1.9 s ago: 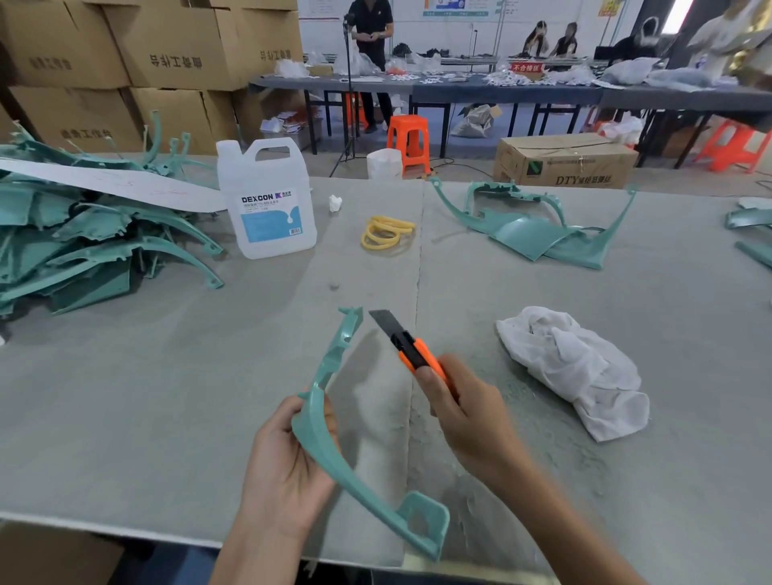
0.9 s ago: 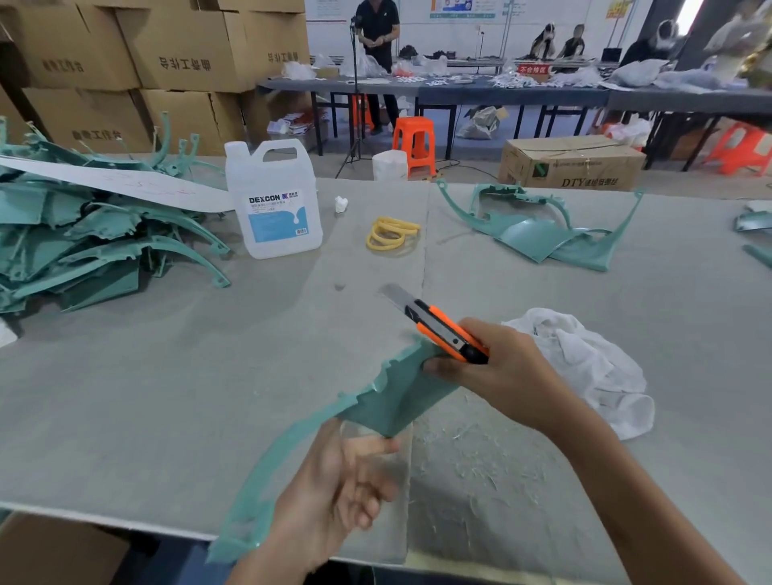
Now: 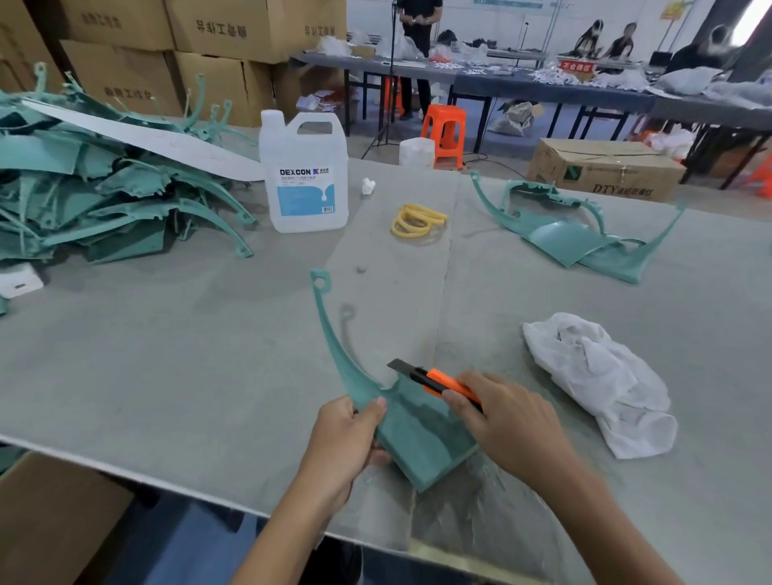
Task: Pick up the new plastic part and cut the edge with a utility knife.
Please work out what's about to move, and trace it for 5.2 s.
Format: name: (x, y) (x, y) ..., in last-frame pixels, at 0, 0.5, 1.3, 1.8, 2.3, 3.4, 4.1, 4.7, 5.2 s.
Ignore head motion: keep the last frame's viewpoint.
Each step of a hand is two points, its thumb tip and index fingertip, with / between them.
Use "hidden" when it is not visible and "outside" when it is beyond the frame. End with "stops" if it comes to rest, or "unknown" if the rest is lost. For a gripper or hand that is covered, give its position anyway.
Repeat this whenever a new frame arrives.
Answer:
teal plastic part with curved arm: (408, 425) (407, 426) (404, 419) (408, 396) (405, 385) (367, 445) (377, 428) (379, 428) (381, 434)
orange and black utility knife: (444, 385) (444, 387) (439, 394) (436, 400) (425, 406) (458, 355) (445, 394) (441, 393) (446, 379)
left hand: (382, 400)/(398, 406) (381, 401)/(396, 407) (378, 398)/(397, 409) (362, 388)/(347, 395) (359, 387)/(347, 401) (368, 349)/(387, 348) (421, 483)/(399, 409) (441, 467)/(397, 416) (437, 453)/(401, 409)
right hand: (448, 389)/(467, 402) (446, 392)/(465, 401) (443, 401)/(459, 418) (437, 409)/(453, 420) (424, 414)/(446, 426) (442, 378)/(469, 392) (446, 406)/(459, 403) (447, 400)/(460, 402) (452, 385)/(465, 385)

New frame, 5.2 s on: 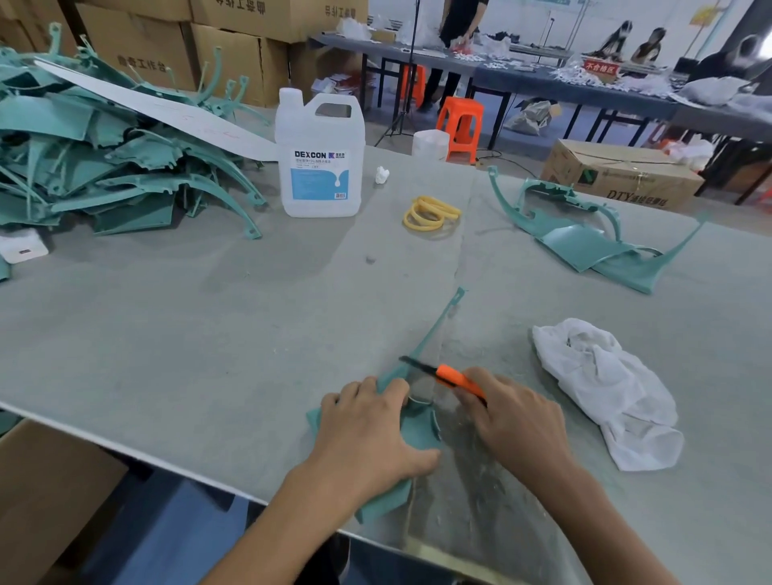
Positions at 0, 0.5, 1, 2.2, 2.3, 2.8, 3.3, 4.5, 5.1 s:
teal plastic part with curved arm: (384, 428) (386, 428) (382, 424) (382, 421) (381, 430) (346, 432) (323, 415) (323, 419) (337, 420)
orange and black utility knife: (452, 378) (449, 383) (470, 342) (477, 318) (490, 310) (489, 324) (498, 365) (494, 365) (505, 366)
left hand: (440, 452)/(405, 404) (440, 456)/(409, 404) (435, 459)/(408, 407) (437, 434)/(396, 402) (430, 449)/(390, 406) (437, 385)/(417, 345) (441, 352)/(444, 363) (438, 347)/(442, 362) (447, 343)/(437, 355)
right hand: (459, 384)/(471, 384) (453, 385)/(474, 393) (475, 341)/(498, 352) (482, 324)/(494, 330) (487, 320)/(494, 334) (468, 339)/(480, 342) (499, 376)/(507, 395) (496, 374)/(501, 391) (509, 377)/(512, 391)

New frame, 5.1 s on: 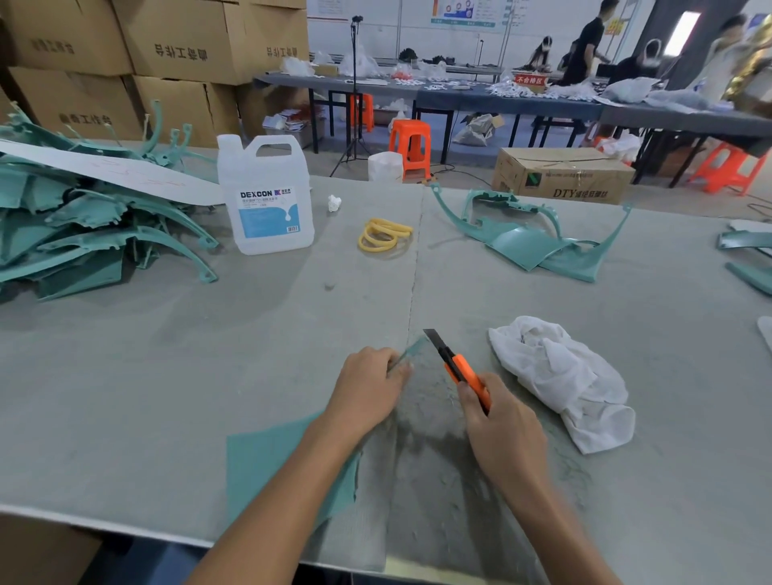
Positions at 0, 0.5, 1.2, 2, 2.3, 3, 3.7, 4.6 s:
teal plastic part with curved arm: (308, 452) (307, 461) (308, 471) (421, 354) (410, 362) (353, 388) (361, 425) (319, 441)
orange and black utility knife: (463, 372) (441, 390) (474, 358) (515, 371) (494, 394) (437, 372) (424, 347) (451, 318)
left hand: (406, 358)/(400, 370) (387, 360)/(376, 381) (383, 353)/(374, 381) (303, 278)/(332, 281) (323, 303)/(352, 326) (335, 333)/(369, 353) (349, 357)/(358, 375) (309, 394)/(337, 410)
right hand: (467, 382)/(473, 395) (442, 406)/(440, 375) (469, 378)/(472, 361) (486, 347)/(486, 348) (452, 372)/(459, 375) (460, 376)/(461, 410) (427, 349)/(454, 387) (452, 320)/(472, 348)

